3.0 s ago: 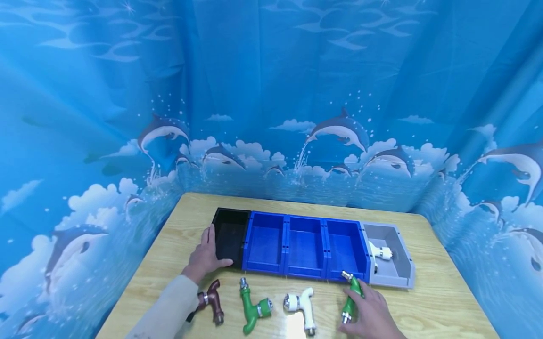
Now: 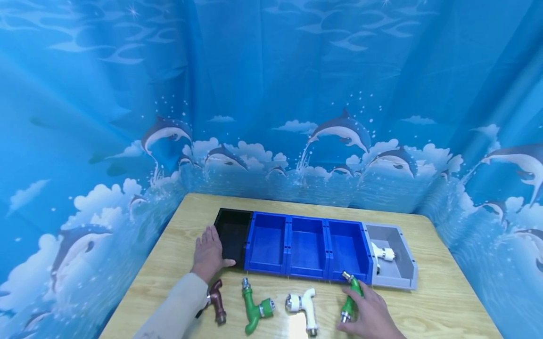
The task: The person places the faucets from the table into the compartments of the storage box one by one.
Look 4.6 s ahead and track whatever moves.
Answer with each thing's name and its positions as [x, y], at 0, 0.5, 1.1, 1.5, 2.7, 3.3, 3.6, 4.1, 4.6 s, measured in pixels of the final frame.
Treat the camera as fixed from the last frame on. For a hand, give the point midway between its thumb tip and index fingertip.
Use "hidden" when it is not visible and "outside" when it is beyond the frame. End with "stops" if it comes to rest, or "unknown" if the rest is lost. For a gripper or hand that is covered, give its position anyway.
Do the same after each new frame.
green plastic faucet: [350, 297] [353, 294] [351, 283] [349, 277] [347, 263] [346, 257] [346, 256] [345, 254] [345, 252]
right hand: [339, 308] [340, 307] [340, 296] [338, 290] [337, 274] [336, 269] [336, 268] [336, 264] [335, 263]

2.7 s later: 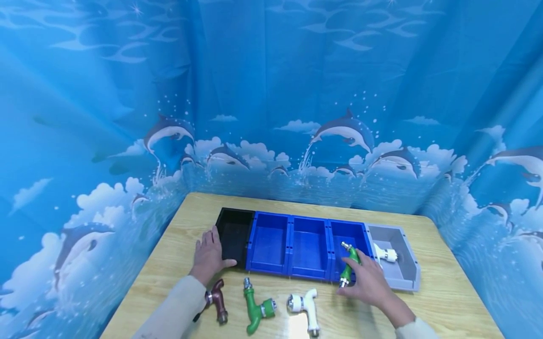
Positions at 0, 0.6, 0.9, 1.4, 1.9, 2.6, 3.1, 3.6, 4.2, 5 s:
green plastic faucet: [350, 264] [348, 258] [348, 257] [348, 255] [347, 253] [346, 251] [345, 250] [344, 249] [344, 247] [344, 243]
right hand: [339, 275] [338, 270] [338, 269] [338, 265] [337, 264] [337, 261] [335, 260] [335, 259] [335, 257] [335, 252]

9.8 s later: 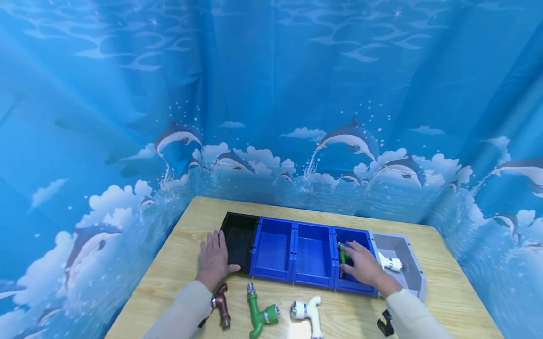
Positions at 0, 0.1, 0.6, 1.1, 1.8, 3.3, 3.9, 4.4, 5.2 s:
left hand: [230, 249] [233, 250] [234, 250] [230, 249] [228, 241] stops
right hand: [341, 257] [340, 258] [341, 260] [338, 261] [346, 261] [315, 293] [308, 301] [308, 306] [301, 322]

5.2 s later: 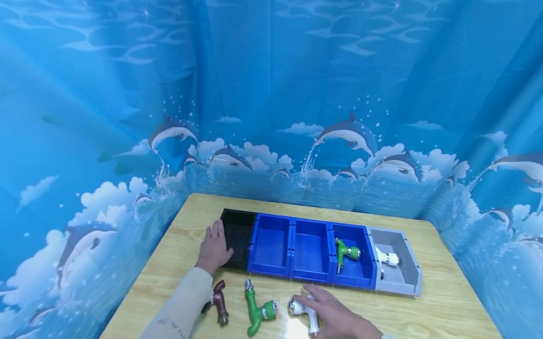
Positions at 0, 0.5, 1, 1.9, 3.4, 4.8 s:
white plastic faucet: [308, 311] [308, 311] [307, 310] [305, 310] [306, 306] [308, 295]
right hand: [299, 318] [298, 323] [297, 324] [294, 318] [291, 316] [299, 301]

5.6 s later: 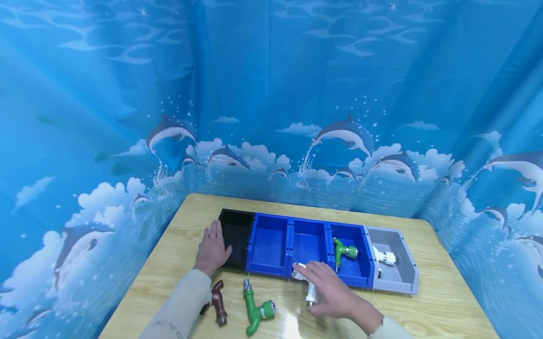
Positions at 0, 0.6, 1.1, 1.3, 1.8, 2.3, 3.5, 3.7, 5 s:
white plastic faucet: [308, 282] [306, 276] [306, 275] [306, 273] [308, 271] [308, 269] [308, 263] [309, 262] hidden
right hand: [299, 287] [296, 282] [297, 280] [298, 279] [299, 276] [299, 274] [300, 268] [300, 266] unknown

